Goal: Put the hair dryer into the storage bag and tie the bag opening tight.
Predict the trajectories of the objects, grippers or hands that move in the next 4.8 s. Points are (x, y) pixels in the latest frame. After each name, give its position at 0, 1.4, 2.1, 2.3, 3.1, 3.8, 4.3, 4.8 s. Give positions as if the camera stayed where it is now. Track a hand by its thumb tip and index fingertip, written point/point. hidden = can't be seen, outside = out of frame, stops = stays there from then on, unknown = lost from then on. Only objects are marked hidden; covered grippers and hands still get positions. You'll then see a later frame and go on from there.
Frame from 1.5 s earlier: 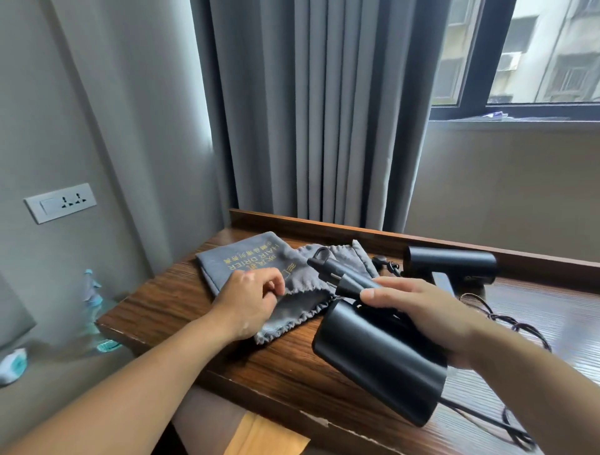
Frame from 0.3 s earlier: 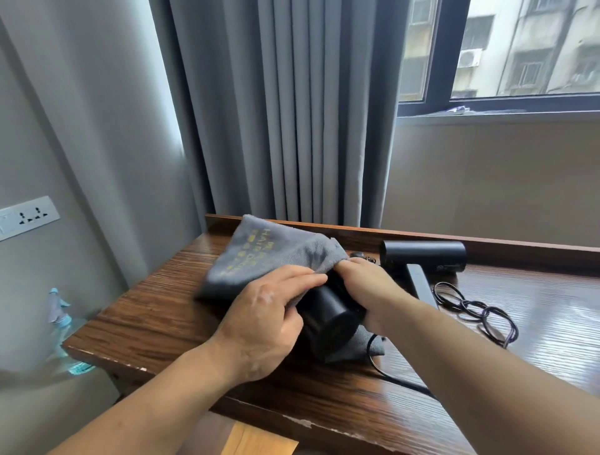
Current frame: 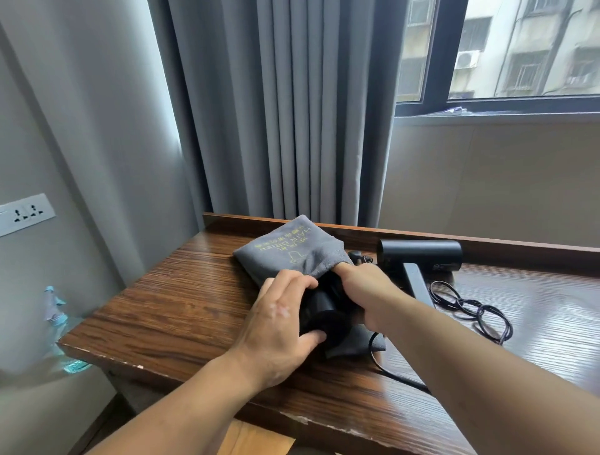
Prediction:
gray drawstring bag with yellow print: (291, 253) (346, 267) (340, 272) (341, 270) (340, 265) (335, 272) (331, 265) (335, 265)
left hand: (327, 340)/(319, 284) (297, 283)/(308, 285) (277, 318)/(274, 321) (251, 318)/(251, 318) (308, 303)/(308, 316) (286, 308)/(284, 314) (318, 288)/(329, 298) (343, 310)/(354, 299)
right hand: (324, 265)/(326, 277) (381, 329)/(400, 326) (403, 324)/(424, 328) (440, 324)/(458, 325) (353, 309)/(367, 325) (374, 312)/(382, 316) (338, 281)/(355, 288) (327, 310)/(355, 322)

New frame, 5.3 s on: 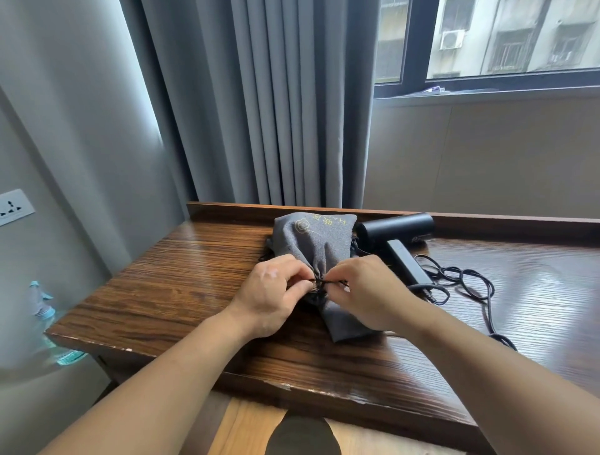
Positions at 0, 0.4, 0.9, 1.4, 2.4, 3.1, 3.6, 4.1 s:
gray drawstring bag with yellow print: (315, 247) (311, 252) (309, 255) (304, 255) (304, 240) (308, 247) (308, 253) (305, 256)
left hand: (313, 280)/(313, 282) (287, 252)/(286, 278) (269, 266)/(247, 292) (260, 310)/(249, 310) (295, 277)/(310, 270) (304, 288)/(304, 293) (264, 278)/(267, 291) (262, 260)/(263, 264)
right hand: (328, 284)/(332, 295) (331, 248)/(340, 273) (339, 252)/(348, 271) (356, 268)/(356, 272) (287, 281)/(320, 290) (308, 290)/(320, 302) (323, 276)/(331, 288) (320, 260)/(337, 263)

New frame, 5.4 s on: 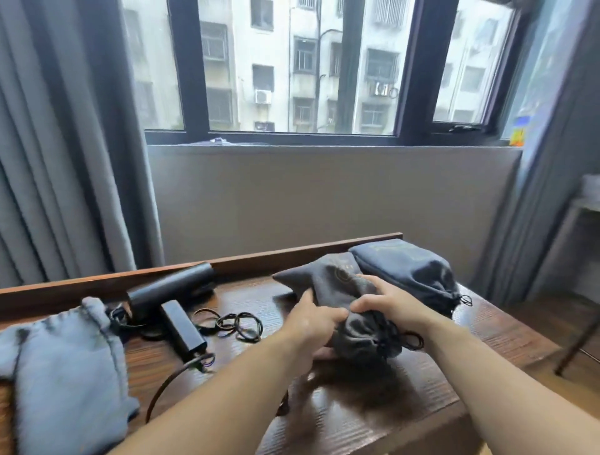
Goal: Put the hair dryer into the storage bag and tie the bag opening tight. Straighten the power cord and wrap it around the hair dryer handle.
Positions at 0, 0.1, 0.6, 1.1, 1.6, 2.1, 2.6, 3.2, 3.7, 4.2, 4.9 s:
gray drawstring bag with yellow print: (342, 298) (346, 295) (343, 285) (365, 275) stops
black hair dryer: (170, 293) (170, 293) (173, 290) (172, 292) (171, 291) (140, 276) outside outside stops
black power cord with plug: (230, 326) (230, 326) (230, 326) (230, 326) (245, 352) (250, 331) (233, 308) (219, 321) (180, 307) (174, 324) (179, 319)
left hand: (349, 315)/(338, 290) (352, 308)/(341, 286) (254, 322)/(251, 307) (196, 330)/(199, 342) (177, 344)/(206, 317) (179, 323)/(200, 312) (58, 395)/(89, 366) (129, 338)/(147, 327) (152, 313)/(183, 301) (145, 334)/(180, 292) (164, 312)/(153, 306)
right hand: (348, 310)/(347, 284) (352, 306)/(351, 284) (353, 324)/(339, 295) (354, 319)/(349, 291) (221, 329)/(224, 301) (236, 318)/(233, 301) (230, 308)/(226, 298) (243, 324)/(244, 315) (185, 299)/(177, 298) (179, 307)/(171, 309) (189, 302)/(186, 308)

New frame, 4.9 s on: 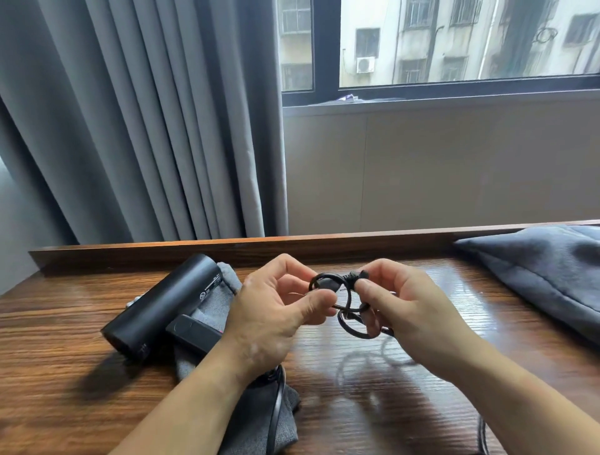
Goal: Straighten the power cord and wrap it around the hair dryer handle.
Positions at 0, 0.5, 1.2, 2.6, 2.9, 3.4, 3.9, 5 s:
black power cord with plug: (347, 305) (350, 291) (314, 311) (311, 307) (323, 305) (331, 314) (333, 318) (368, 312)
left hand: (337, 295)/(315, 283) (318, 291)/(318, 280) (305, 264)/(305, 267) (308, 259)/(313, 256) (332, 290)/(338, 247) (356, 304)/(354, 255) (341, 285)/(346, 260) (365, 313)/(364, 268)
right hand: (355, 283)/(351, 292) (353, 273)/(353, 267) (398, 247)/(402, 223) (383, 249)/(375, 270) (376, 252)/(384, 256) (361, 258)/(345, 265) (320, 304)/(309, 270) (372, 246)/(360, 245)

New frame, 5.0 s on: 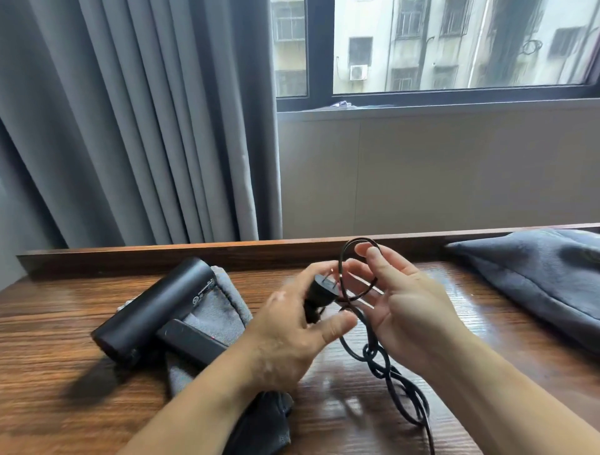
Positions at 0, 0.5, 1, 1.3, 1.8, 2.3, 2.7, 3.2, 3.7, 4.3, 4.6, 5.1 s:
black power cord with plug: (361, 314) (311, 301) (342, 278) (331, 279) (327, 302) (316, 280) (288, 274) hidden hidden (306, 287) (298, 299) (323, 274)
left hand: (358, 315)/(357, 270) (317, 286)/(312, 275) (292, 266)/(307, 239) (303, 261)/(289, 274) (323, 299)/(320, 297) (325, 287)/(312, 291) (255, 256)/(263, 263) unknown
right hand: (365, 249)/(353, 247) (302, 333)/(298, 295) (336, 288)/(332, 270) (323, 299)/(321, 264) (330, 296)/(331, 270) (332, 294)/(329, 273) (460, 223)/(457, 221) unknown

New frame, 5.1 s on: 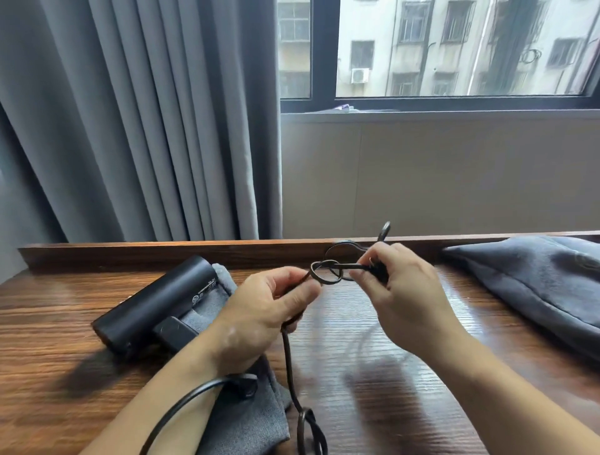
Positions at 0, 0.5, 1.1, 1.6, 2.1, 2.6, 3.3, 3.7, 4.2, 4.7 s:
black power cord with plug: (325, 274) (315, 276) (322, 288) (318, 289) (320, 293) (310, 285) (318, 286) (325, 301) (308, 292) (330, 304)
left hand: (324, 285)/(322, 293) (308, 277)/(317, 276) (322, 288)/(331, 283) (329, 296)/(329, 277) (320, 282)/(324, 286) (294, 266)/(309, 272) (305, 273)/(306, 274) (331, 309)/(331, 303) (315, 294)/(305, 286) (341, 309)/(339, 285)
right hand: (351, 270)/(362, 275) (339, 291)/(332, 267) (332, 302)/(326, 259) (320, 304)/(318, 280) (326, 309)/(320, 283) (338, 281)/(340, 275) (341, 266)/(355, 270) (332, 278)/(342, 275) (325, 292)/(340, 262) (330, 296)/(338, 272)

